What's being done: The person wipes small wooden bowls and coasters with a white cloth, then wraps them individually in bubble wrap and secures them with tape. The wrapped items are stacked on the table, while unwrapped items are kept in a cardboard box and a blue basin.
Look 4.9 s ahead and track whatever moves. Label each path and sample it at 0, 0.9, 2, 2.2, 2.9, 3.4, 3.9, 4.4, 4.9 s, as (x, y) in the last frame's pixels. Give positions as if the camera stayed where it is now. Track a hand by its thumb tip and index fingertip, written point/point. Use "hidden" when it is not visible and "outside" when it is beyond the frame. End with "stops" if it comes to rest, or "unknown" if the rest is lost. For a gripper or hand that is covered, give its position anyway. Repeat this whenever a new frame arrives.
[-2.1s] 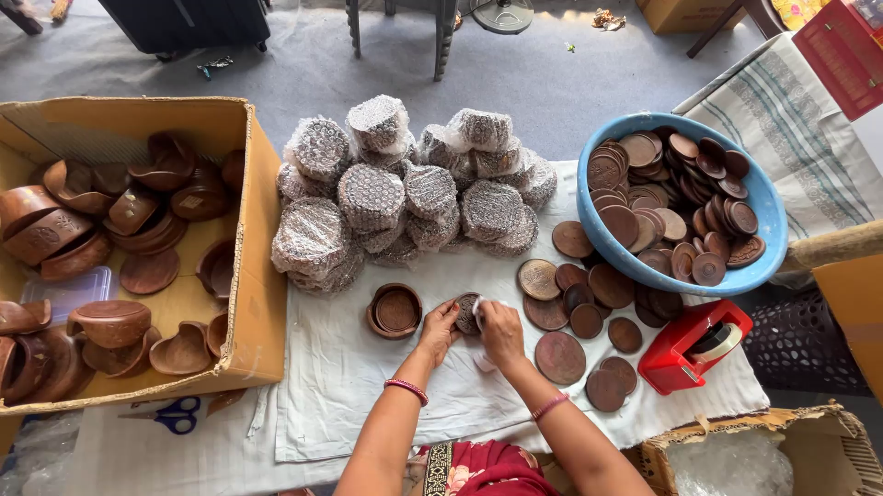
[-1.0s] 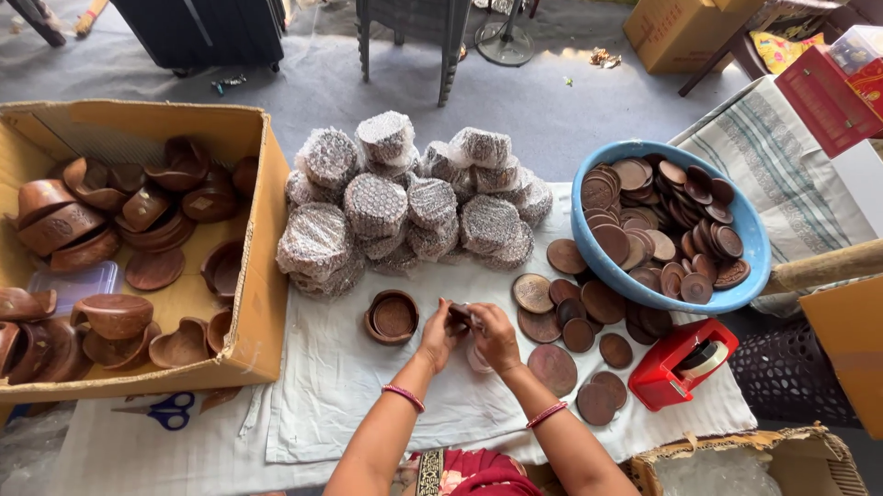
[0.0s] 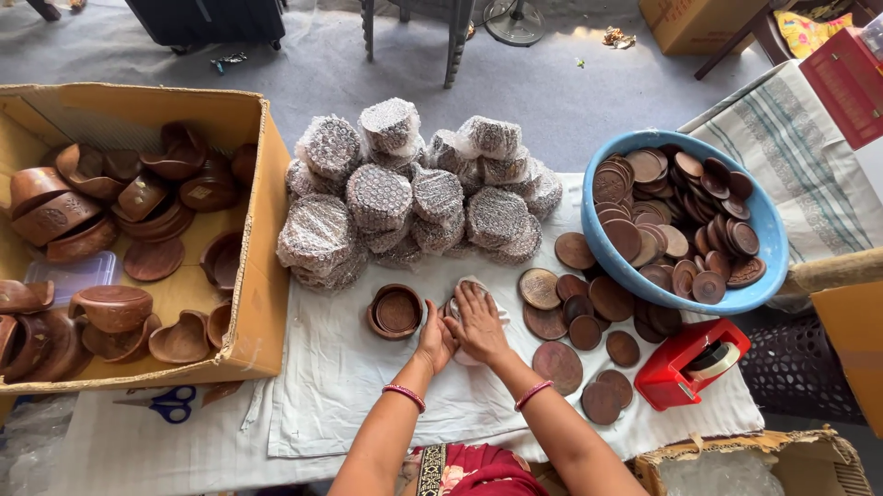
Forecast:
right hand: (447, 318)/(459, 285) (453, 314)/(462, 283) (448, 323)/(457, 287) (438, 336)/(443, 298) (451, 319)/(462, 282) (449, 320)/(456, 284) (442, 345)/(448, 302) (448, 330)/(461, 288) (450, 315)/(460, 281)

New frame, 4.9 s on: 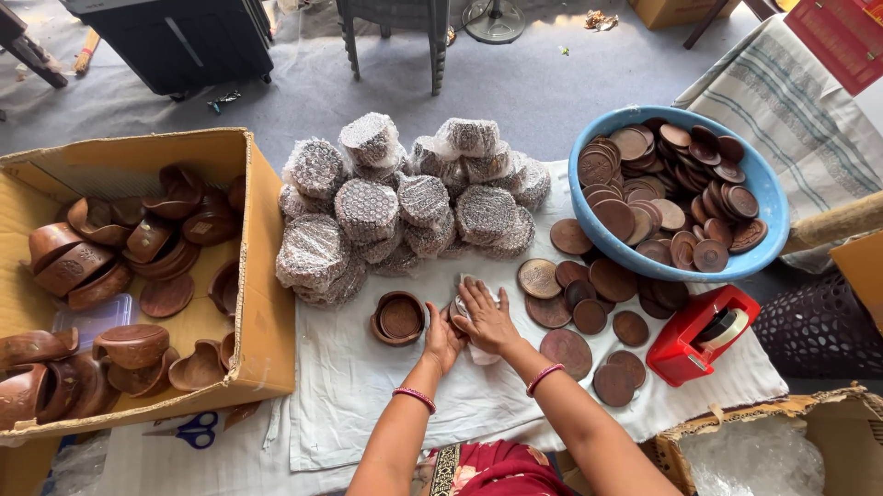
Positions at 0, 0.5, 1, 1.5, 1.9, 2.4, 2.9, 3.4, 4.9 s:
white wiping cloth: (476, 325) (475, 322) (468, 310) (481, 336) (458, 315) (482, 319) (511, 346) (553, 311) (664, 266)
round wooden coaster: (457, 316) (459, 316) (461, 317) (463, 318) (465, 319) (468, 321) (401, 323) (405, 315) (400, 316)
left hand: (425, 302)/(459, 296) (427, 300)/(459, 299) (426, 302)/(456, 300) (449, 305)/(461, 300) (436, 288)/(465, 295) (447, 298)/(482, 291) (401, 311)/(382, 310) (409, 320)/(391, 306) (488, 350)/(480, 314)
right hand: (455, 318)/(462, 283) (457, 333)/(453, 300) (449, 336)/(447, 303) (470, 319)/(469, 294) (462, 337)/(451, 314) (482, 338)/(478, 305) (508, 320)/(508, 302) (561, 303)/(558, 283) (631, 233)/(659, 224)

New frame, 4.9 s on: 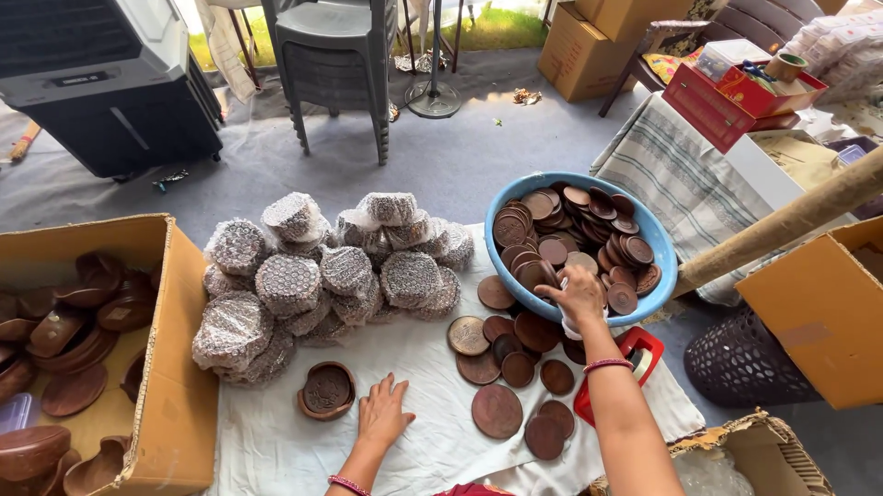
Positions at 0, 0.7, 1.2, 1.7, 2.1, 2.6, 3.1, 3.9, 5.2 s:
white wiping cloth: (571, 320) (402, 365) (408, 383) (411, 381) (422, 376) (434, 372) (427, 380) (419, 373) (392, 347)
round carved wooden coaster: hidden (402, 381) (399, 389) (397, 397) (396, 402) (399, 395) (400, 395) (396, 401) (366, 346)
left hand: (413, 417)/(404, 380) (382, 353)/(411, 356) (370, 370)/(397, 371) (381, 381)/(394, 374) (380, 382)/(393, 374) (381, 380)/(394, 373) (383, 379)/(394, 372) (385, 378)/(393, 373) (344, 338)/(377, 323)
right hand: (539, 290)/(563, 280) (411, 383)/(408, 366) (401, 416)/(382, 396) (400, 423)/(386, 394) (397, 390)/(385, 381) (409, 387)/(398, 375) (415, 394)/(400, 377) (404, 405)/(386, 389) (371, 394)/(359, 365)

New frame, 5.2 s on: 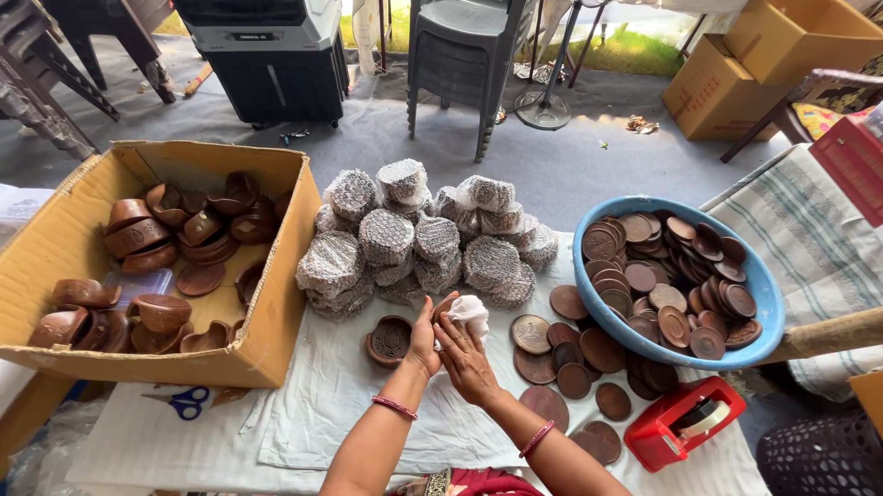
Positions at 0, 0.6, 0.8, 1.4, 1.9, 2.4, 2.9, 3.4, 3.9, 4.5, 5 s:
white wiping cloth: (469, 317) (466, 311) (470, 343) (497, 341) (478, 370) (480, 357) (473, 374) (469, 372) (477, 360) (455, 340) (473, 360)
round carved wooden coaster: (444, 311) (459, 323) (464, 327) (452, 329) (466, 331) (467, 326) (468, 326) (469, 326) (469, 327) (466, 323) (464, 320)
left hand: (427, 298)/(458, 293) (421, 307)/(451, 299) (441, 311)/(482, 307) (440, 315)/(456, 312) (442, 312)/(483, 311) (445, 312)/(486, 309) (441, 311)/(482, 317) (446, 314)/(483, 316) (457, 316)/(487, 313) (446, 310)/(477, 308) (456, 319)/(445, 315)
right hand: (440, 354)/(437, 324) (446, 338)/(448, 309) (484, 305)/(482, 294) (506, 289)/(497, 305) (474, 310)/(477, 289) (483, 300)/(495, 283) (457, 319)/(467, 295) (466, 319)/(470, 299) (489, 306)/(497, 293) (453, 325)/(460, 301) (469, 314)/(476, 306)

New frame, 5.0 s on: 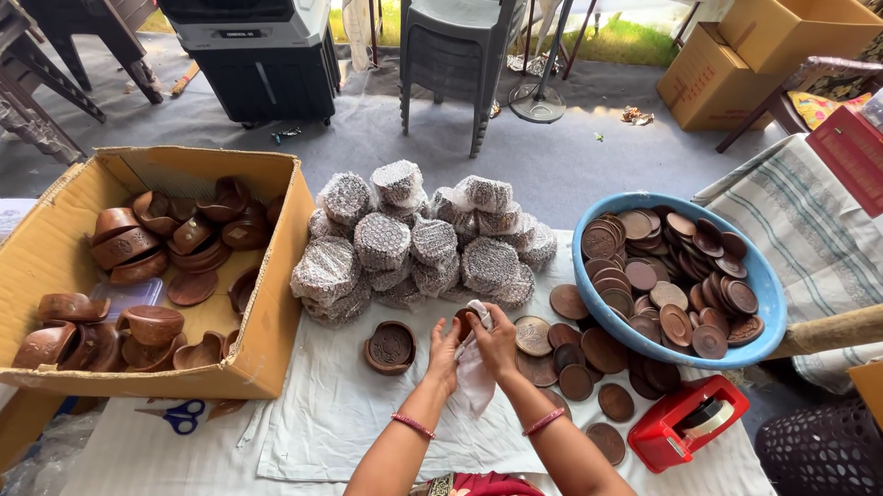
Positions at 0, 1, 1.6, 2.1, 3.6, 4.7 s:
white wiping cloth: (475, 364) (483, 353) (497, 350) (517, 346) stops
round carved wooden coaster: (465, 324) (394, 340) (398, 346) (410, 346) stops
bubble wrap sheet: hidden hidden hidden hidden (558, 382) (490, 351)
left hand: (456, 320)/(445, 316) (387, 330)/(388, 313) (412, 361)/(393, 329) (427, 356)/(412, 322) (534, 351)/(540, 351) (445, 347)/(437, 345)
right hand: (469, 315)/(476, 307) (493, 349)/(493, 323) (519, 388)/(523, 358) outside outside (518, 350)/(533, 324)

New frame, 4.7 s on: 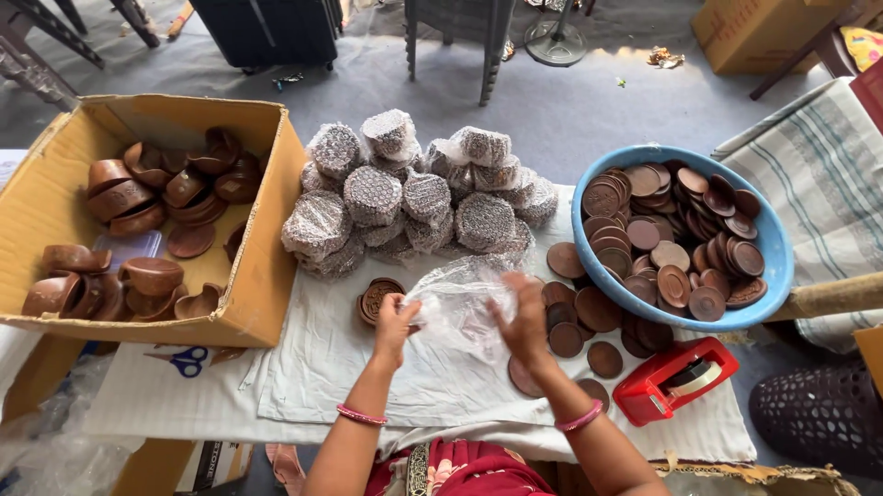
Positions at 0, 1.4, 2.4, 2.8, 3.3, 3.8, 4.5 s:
wooden bowl-shaped coaster holder: (379, 303) (379, 303) (379, 303) (385, 306) (392, 316) (398, 327) (403, 322)
bubble wrap sheet: (459, 306) (405, 330) (379, 298) (376, 299) (391, 303) (402, 320) (403, 319)
left hand: (418, 301)/(410, 299) (380, 287)/(385, 285) (308, 282)/(318, 293) (382, 309)/(369, 289) (396, 338)/(378, 276) (389, 334)/(383, 290) (404, 351)/(380, 302)
right hand: (486, 306)/(502, 281) (428, 302)/(428, 292) (398, 323)/(397, 301) (378, 321)/(379, 280) (395, 318)/(403, 289) (441, 313)/(449, 311) (465, 365)/(453, 342)

